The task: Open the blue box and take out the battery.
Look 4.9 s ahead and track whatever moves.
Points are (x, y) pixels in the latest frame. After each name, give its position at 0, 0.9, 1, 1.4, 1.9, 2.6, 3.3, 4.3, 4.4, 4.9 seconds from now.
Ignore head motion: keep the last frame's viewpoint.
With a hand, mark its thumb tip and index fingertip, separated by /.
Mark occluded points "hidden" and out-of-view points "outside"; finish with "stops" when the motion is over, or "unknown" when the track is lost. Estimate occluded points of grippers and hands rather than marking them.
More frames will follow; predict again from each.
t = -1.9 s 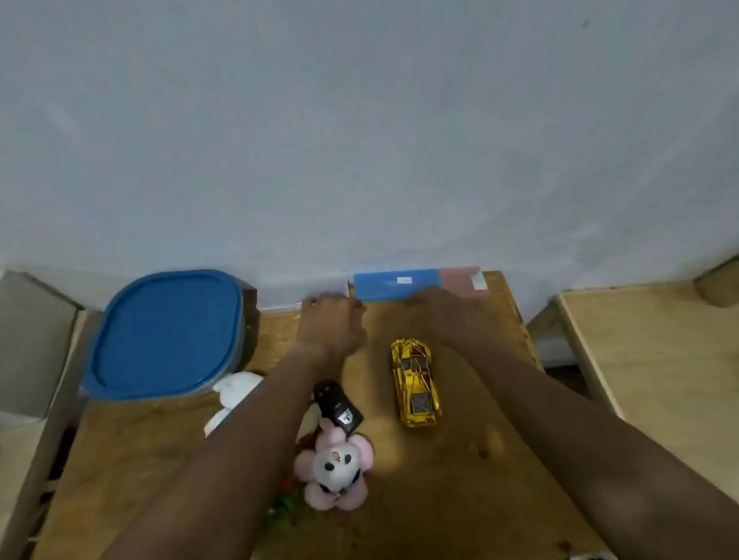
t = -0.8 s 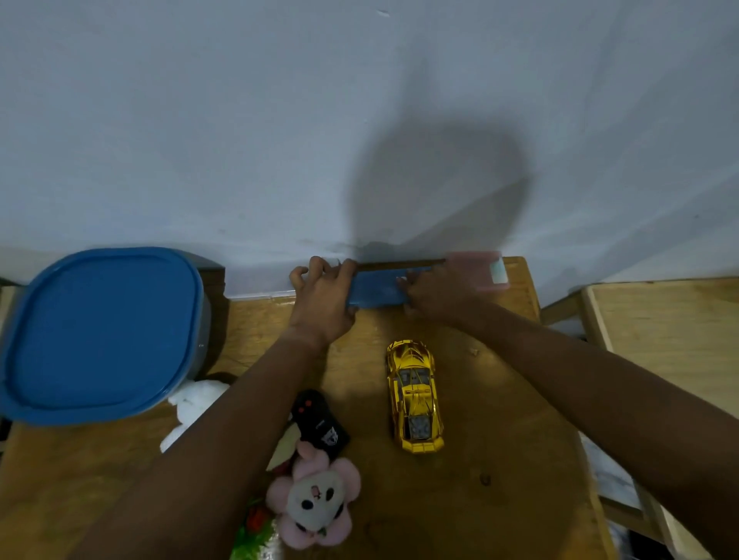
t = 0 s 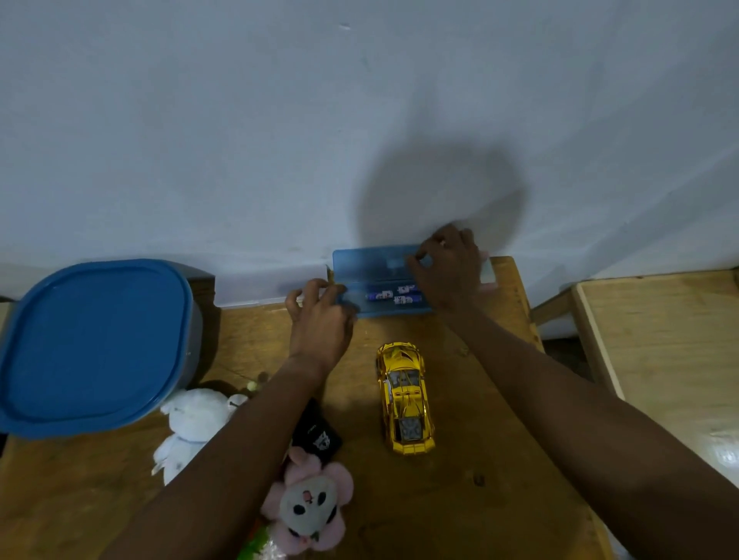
bunch of three blue-and-white batteries: (395, 296) (389, 294) (385, 293) (378, 300) (383, 296) (422, 329) (423, 337) stops
left hand: (354, 318)/(354, 313) (356, 316)/(353, 316) (356, 316)/(353, 317) (354, 318)/(350, 320) (354, 316)/(352, 314) (358, 323)/(355, 312) (363, 325)/(355, 251) (361, 304)/(362, 288) (360, 299)/(363, 285) (341, 292)/(335, 269)
right hand: (414, 260)/(425, 263) (404, 298)/(412, 294) (395, 294)/(401, 291) (396, 301)/(394, 294) (384, 296)/(394, 293) (411, 337)/(417, 324) (424, 260)/(443, 245) (429, 298)/(428, 293) (427, 294)/(426, 291) (397, 299)/(398, 281)

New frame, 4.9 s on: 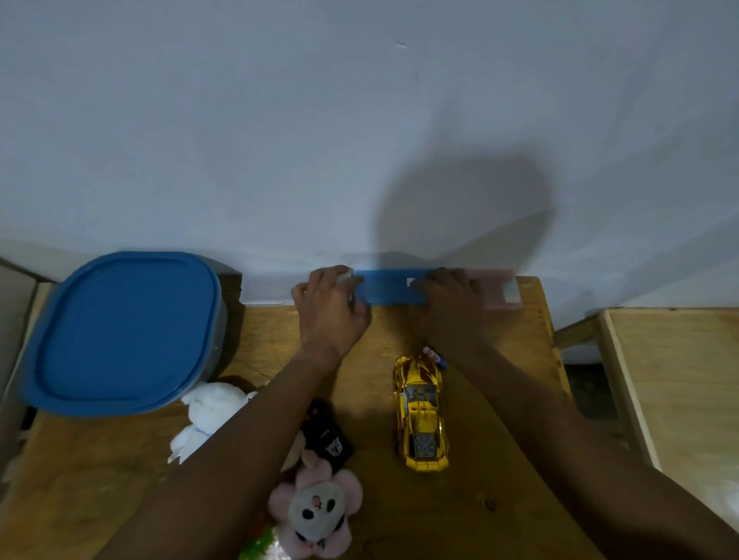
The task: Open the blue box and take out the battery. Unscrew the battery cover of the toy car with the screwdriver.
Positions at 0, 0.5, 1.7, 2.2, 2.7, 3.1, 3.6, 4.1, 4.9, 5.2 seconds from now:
clear rectangular plastic box: (282, 289) (284, 292) (293, 292) stops
black-handled screwdriver: hidden hidden (310, 302) (389, 311) (489, 437) (495, 464) (547, 507) (574, 529) (594, 535) (573, 524)
gold toy car: (421, 413) (421, 413) (421, 413) (421, 413) (422, 402) (415, 450) (440, 477) (459, 495) (477, 502) (462, 499)
black battery cover: hidden hidden hidden hidden hidden (422, 449) (447, 482) (465, 500) (492, 506) (480, 505)
left hand: (363, 299)/(359, 276) (277, 315)/(257, 292) (306, 314)/(272, 306) (323, 332)/(297, 307) (455, 427)/(398, 369) (417, 459)/(421, 425) (452, 497)/(462, 465) (495, 540)/(464, 447) (508, 538)/(483, 458) (482, 513)/(480, 472)
right hand: (418, 311)/(420, 292) (302, 302)/(312, 289) (320, 301)/(323, 302) (385, 326)/(393, 317) (485, 451)/(482, 442) (506, 472)/(498, 485) (538, 513)/(518, 507) (572, 538)/(541, 516) (580, 533)/outside (562, 520)/(570, 557)

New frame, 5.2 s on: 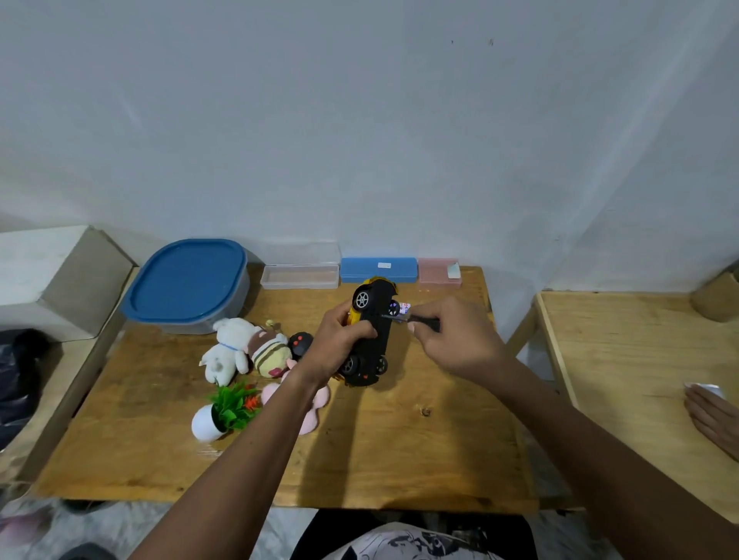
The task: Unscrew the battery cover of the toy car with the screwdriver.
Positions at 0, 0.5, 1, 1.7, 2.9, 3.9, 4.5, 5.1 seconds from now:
black-handled screwdriver: (416, 320) (398, 320) (391, 326) (388, 325) (387, 330) (386, 327) (390, 329) (393, 320)
gold toy car: (368, 331) (365, 342) (351, 345) (348, 351) (348, 346) (347, 341) (352, 345) (355, 338)
black battery cover: (376, 331) (372, 343) (360, 347) (358, 353) (357, 348) (356, 343) (359, 346) (363, 340)
left hand: (375, 330)/(379, 316) (372, 335)/(377, 330) (360, 335)/(367, 333) (356, 339)/(360, 341) (355, 334)/(362, 339) (356, 333)/(363, 330) (359, 335)/(365, 335) (356, 328)/(368, 332)
right hand: (411, 320)/(414, 337) (399, 314)/(416, 333) (384, 318)/(400, 331) (382, 329)/(379, 323) (379, 330)/(379, 323) (382, 329)/(378, 321) (387, 332)/(379, 321) (387, 319)/(384, 316)

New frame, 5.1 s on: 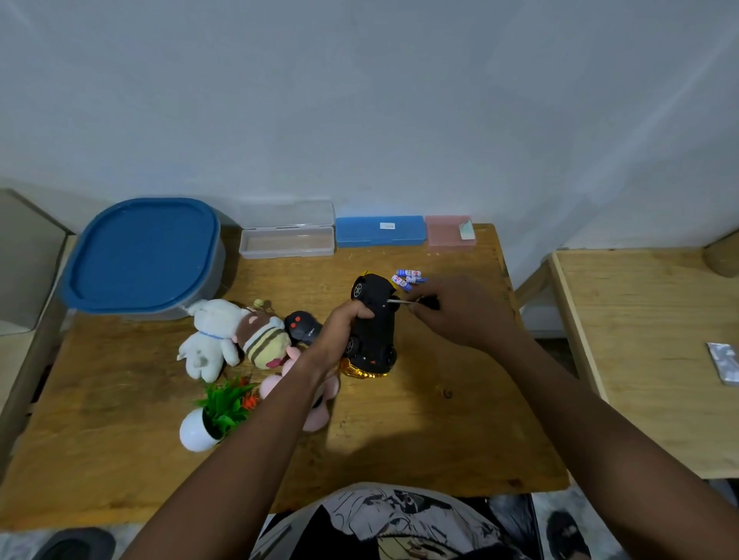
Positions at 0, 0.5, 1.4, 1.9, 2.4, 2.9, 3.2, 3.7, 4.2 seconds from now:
left hand: (372, 312)/(381, 312) (374, 316)/(386, 317) (369, 307)/(375, 304) (369, 308)/(376, 300) (370, 309)/(377, 302) (371, 308)/(378, 301) (372, 310)/(379, 301) (379, 312)/(384, 296) (376, 314)/(383, 302)
right hand: (410, 301)/(403, 296) (389, 303)/(389, 303) (413, 305)/(403, 292) (409, 304)/(400, 292) (409, 307)/(400, 295) (409, 306)/(400, 294) (410, 307)/(401, 295) (415, 294)/(410, 307) (410, 297)/(409, 292)

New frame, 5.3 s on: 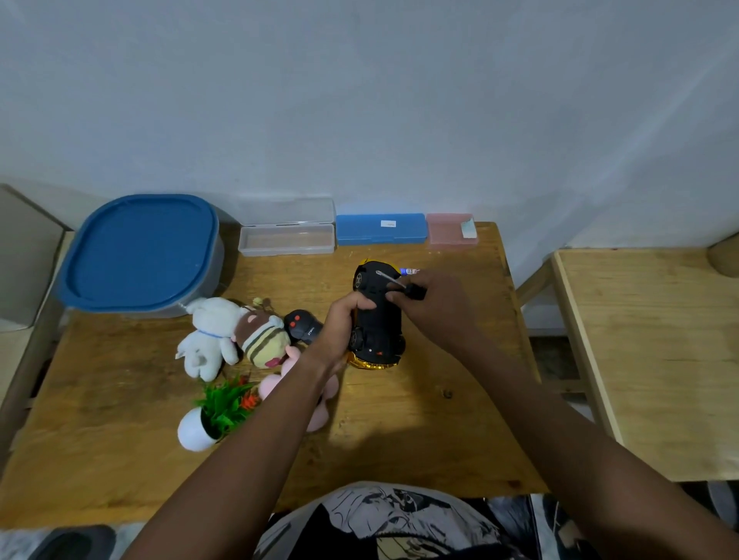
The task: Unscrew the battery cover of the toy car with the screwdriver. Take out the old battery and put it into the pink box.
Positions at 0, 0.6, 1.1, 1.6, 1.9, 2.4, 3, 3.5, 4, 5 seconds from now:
black-handled screwdriver: (405, 286) (406, 288) (432, 317) (452, 324) (451, 329) hidden hidden (439, 367) stops
gold toy car: (376, 315) (375, 319) (365, 321) (376, 333) (379, 341) (377, 331) (368, 325) (357, 321) (371, 330) (380, 316)
black battery cover: (380, 314) (379, 316) (371, 317) (383, 330) (384, 338) (381, 329) (380, 322) (391, 369) (399, 370) (399, 370)
blue-and-white battery: hidden hidden hidden hidden hidden hidden (361, 313) (360, 310) (373, 319) (384, 310)
blue-and-white battery: hidden hidden hidden hidden hidden hidden (360, 323) (357, 319) (373, 329) (387, 318)
blue-and-white battery: hidden hidden hidden hidden hidden hidden (367, 333) (357, 330) (372, 339) (385, 327)
left hand: (373, 304)/(393, 305) (370, 309)/(388, 311) (364, 311)/(376, 305) (369, 323)/(386, 320) (367, 331)/(387, 329) (360, 317)/(390, 317) (354, 310)/(380, 314) (345, 313)/(367, 309) (355, 319)/(383, 317) (382, 315)/(385, 290)
right hand: (391, 292)/(389, 287) (397, 297)/(397, 302) (419, 325)/(421, 328) (433, 331)/(437, 326) (431, 331)/(439, 323) (373, 340)/(374, 302) (388, 326)/(395, 321) (398, 357)/(393, 349) (394, 320)/(394, 314) (394, 302)/(389, 303)

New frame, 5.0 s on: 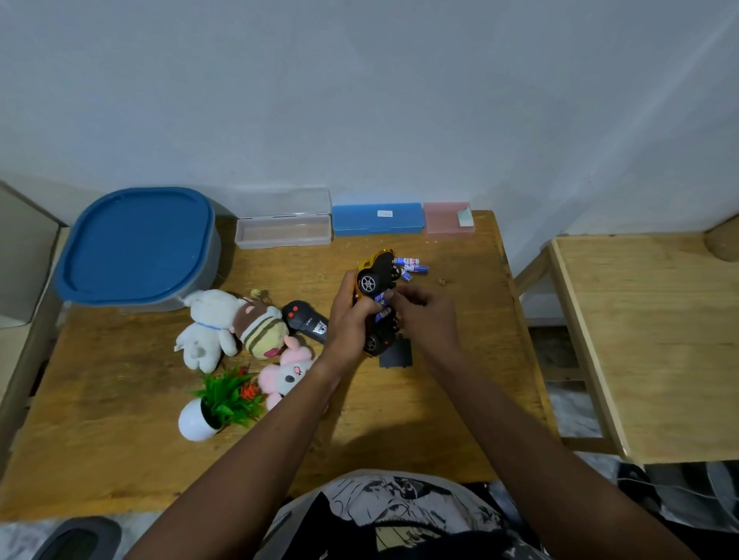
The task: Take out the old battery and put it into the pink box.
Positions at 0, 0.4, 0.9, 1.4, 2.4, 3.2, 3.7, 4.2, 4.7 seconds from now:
gold toy car: (378, 304) (376, 301) (373, 302) (377, 312) (378, 315) (366, 288) stops
blue-and-white battery: (381, 298) (378, 294) (424, 302) hidden hidden hidden hidden hidden hidden
blue-and-white battery: (385, 306) (380, 303) (373, 300) (373, 304) (376, 305) (400, 299) (414, 295) (417, 290) (443, 286)
blue-and-white battery: (382, 314) (380, 311) (373, 309) (376, 313) (376, 316) (371, 299) (378, 296) (377, 299) (432, 272)
left hand: (379, 303)/(382, 277) (373, 299)/(380, 272) (354, 289)/(385, 284) (363, 279)/(399, 290) (366, 282)/(395, 300) (359, 276)/(371, 273) (374, 282)/(371, 266) (368, 280)/(371, 259) (358, 265)/(362, 270)
right hand: (391, 290)/(386, 290) (390, 287)/(391, 297) (410, 278)/(402, 277) (377, 302)/(366, 297) (376, 309)/(364, 301) (398, 288)/(392, 292) (393, 285)/(384, 286) (385, 285)/(396, 295) (432, 253)/(426, 265)

